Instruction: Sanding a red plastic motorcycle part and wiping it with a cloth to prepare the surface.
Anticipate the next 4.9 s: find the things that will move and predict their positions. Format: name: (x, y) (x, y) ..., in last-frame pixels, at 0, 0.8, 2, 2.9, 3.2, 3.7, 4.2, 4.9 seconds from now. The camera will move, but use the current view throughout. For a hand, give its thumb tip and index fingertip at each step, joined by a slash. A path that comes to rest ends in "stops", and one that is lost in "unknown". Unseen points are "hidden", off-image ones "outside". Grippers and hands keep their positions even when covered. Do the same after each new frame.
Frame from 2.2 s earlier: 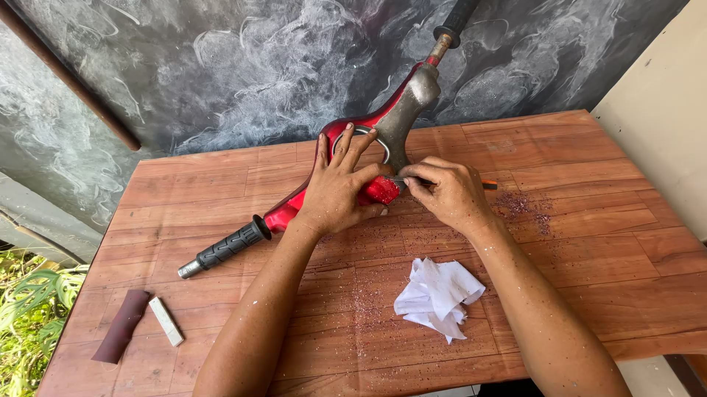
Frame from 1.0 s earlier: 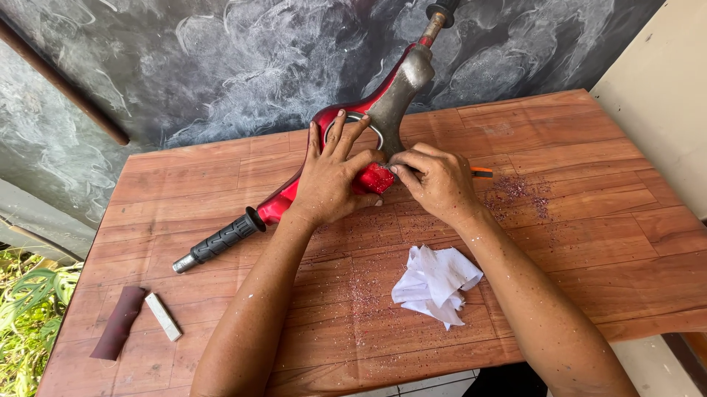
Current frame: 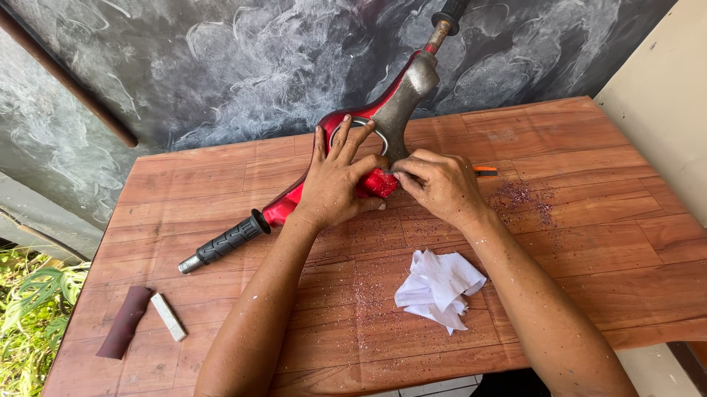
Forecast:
orange and black utility knife: (444, 171) (442, 171) (436, 183) stops

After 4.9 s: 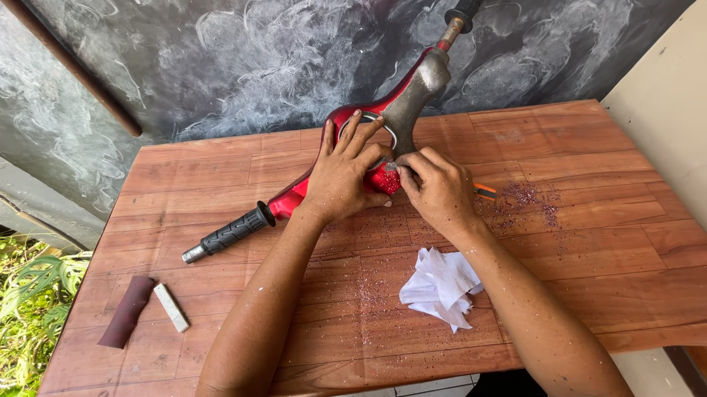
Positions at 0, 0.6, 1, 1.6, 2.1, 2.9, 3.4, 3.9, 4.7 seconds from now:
left hand: (387, 206)/(389, 160) (386, 205)/(387, 157) (386, 205)/(386, 160) (385, 207)/(386, 160) (387, 206)/(385, 157) (387, 205)/(385, 156) (388, 204)/(385, 161) (388, 205)/(388, 157) (378, 205)/(381, 127)
right hand: (403, 168)/(400, 163) (407, 162)/(403, 157) (401, 165)/(398, 160) (402, 165)/(398, 160) (401, 163)/(397, 156) (401, 162)/(398, 156) (400, 168)/(395, 164) (399, 169)/(394, 165) (386, 204)/(390, 150)

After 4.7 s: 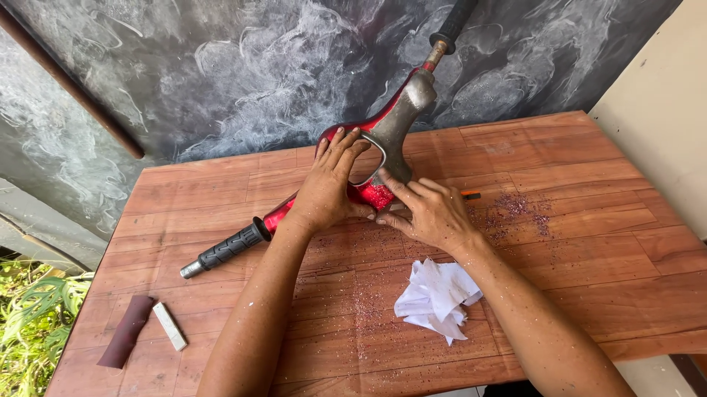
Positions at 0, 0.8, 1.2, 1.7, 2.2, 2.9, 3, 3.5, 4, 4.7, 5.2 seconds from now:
orange and black utility knife: (436, 201) hidden hidden (433, 199) (424, 180) (430, 177) stops
left hand: (372, 221)/(371, 145) (369, 222)/(372, 146) (369, 221)/(371, 147) (370, 221)/(371, 148) (370, 223)/(374, 158) (371, 222)/(377, 170) (372, 221)/(376, 168) (372, 222)/(375, 170) (371, 222)/(376, 167) stops
right hand: (379, 220)/(381, 167) (383, 188)/(392, 153) (392, 189)/(396, 167) (399, 204)/(397, 186) (382, 198)/(381, 189) (393, 176)/(386, 168) (393, 173)/(387, 167) (392, 175)/(384, 169) (397, 173)/(391, 166) (399, 174)/(391, 169) (396, 179)/(389, 173)

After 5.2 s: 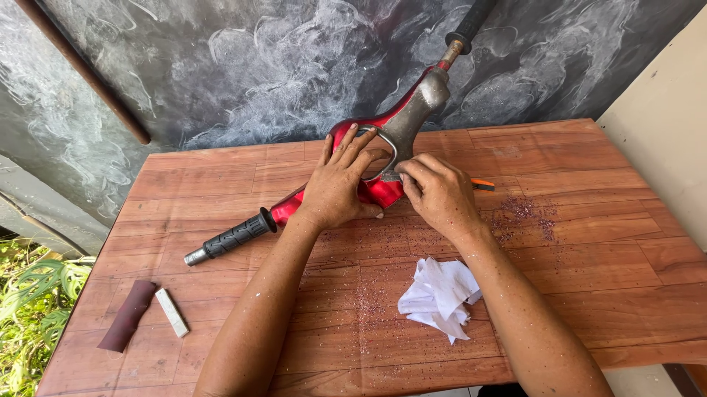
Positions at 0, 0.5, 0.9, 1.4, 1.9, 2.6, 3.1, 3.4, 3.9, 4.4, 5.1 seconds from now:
orange and black utility knife: (443, 180) (439, 180) (436, 183) (435, 181) (434, 187) (428, 195) (436, 188) (435, 184) stops
left hand: (378, 218)/(385, 157) (379, 220)/(371, 140) (385, 207)/(371, 146) (384, 208)/(381, 169) (380, 209)/(378, 173) (378, 207)/(373, 179) (379, 207)/(379, 170) stops
right hand: (406, 175)/(399, 169) (404, 173)/(394, 168) (400, 173)/(394, 168) (397, 175)/(390, 169) (393, 177)/(388, 172) (387, 187)/(384, 183) (400, 177)/(399, 171) (396, 177)/(391, 172) stops

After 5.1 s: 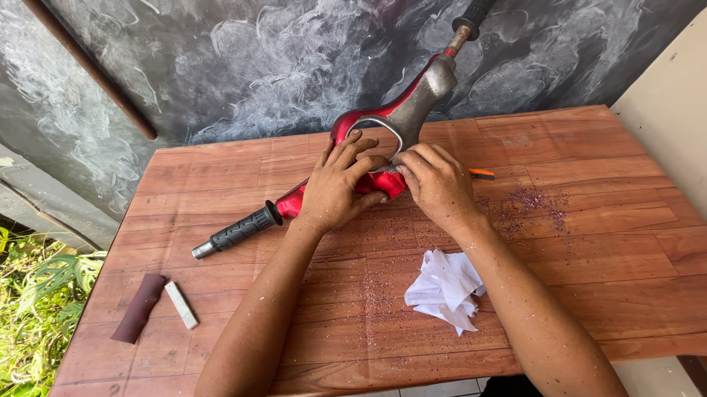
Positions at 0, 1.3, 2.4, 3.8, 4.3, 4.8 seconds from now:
red and gray motorcycle handlebar: (374, 141) (375, 148) (374, 145) (385, 159) (399, 170) (404, 169)
orange and black utility knife: (440, 172) (440, 177) (436, 189) (462, 214) (458, 185) (453, 204)
left hand: (382, 200)/(386, 164) (396, 186)/(343, 131) (396, 191)/(336, 135) (379, 209)/(348, 130) (372, 216)/(372, 144) (384, 218)/(373, 148)
right hand: (402, 166)/(398, 160) (399, 175)/(391, 173) (398, 178)/(397, 175) (432, 187)/(428, 187) (448, 171)/(445, 166) (414, 205)/(410, 197)

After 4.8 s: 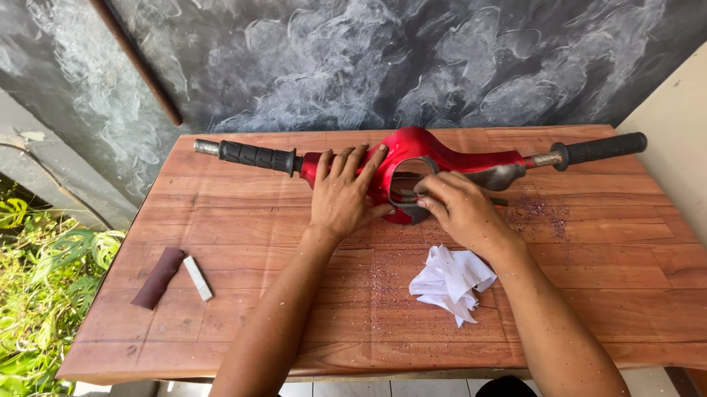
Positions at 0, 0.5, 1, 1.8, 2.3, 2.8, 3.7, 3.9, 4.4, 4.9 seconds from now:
orange and black utility knife: (455, 198) (444, 200) stops
left hand: (390, 212)/(384, 145) (392, 215)/(378, 148) (395, 213)/(375, 149) (392, 210)/(375, 149) (393, 199)/(375, 149) (389, 205)/(376, 149) (391, 200)/(378, 148) (391, 197)/(378, 148) (392, 183)/(380, 148) (391, 185)/(380, 148)
right hand: (419, 198)/(415, 191) (405, 206)/(406, 203) (409, 205)/(411, 203) (405, 206)/(405, 204) (399, 200)/(401, 195) (403, 197)/(403, 196) (403, 196)/(405, 195) (402, 194)/(404, 193) (404, 185)/(405, 182) (407, 185)/(408, 182)

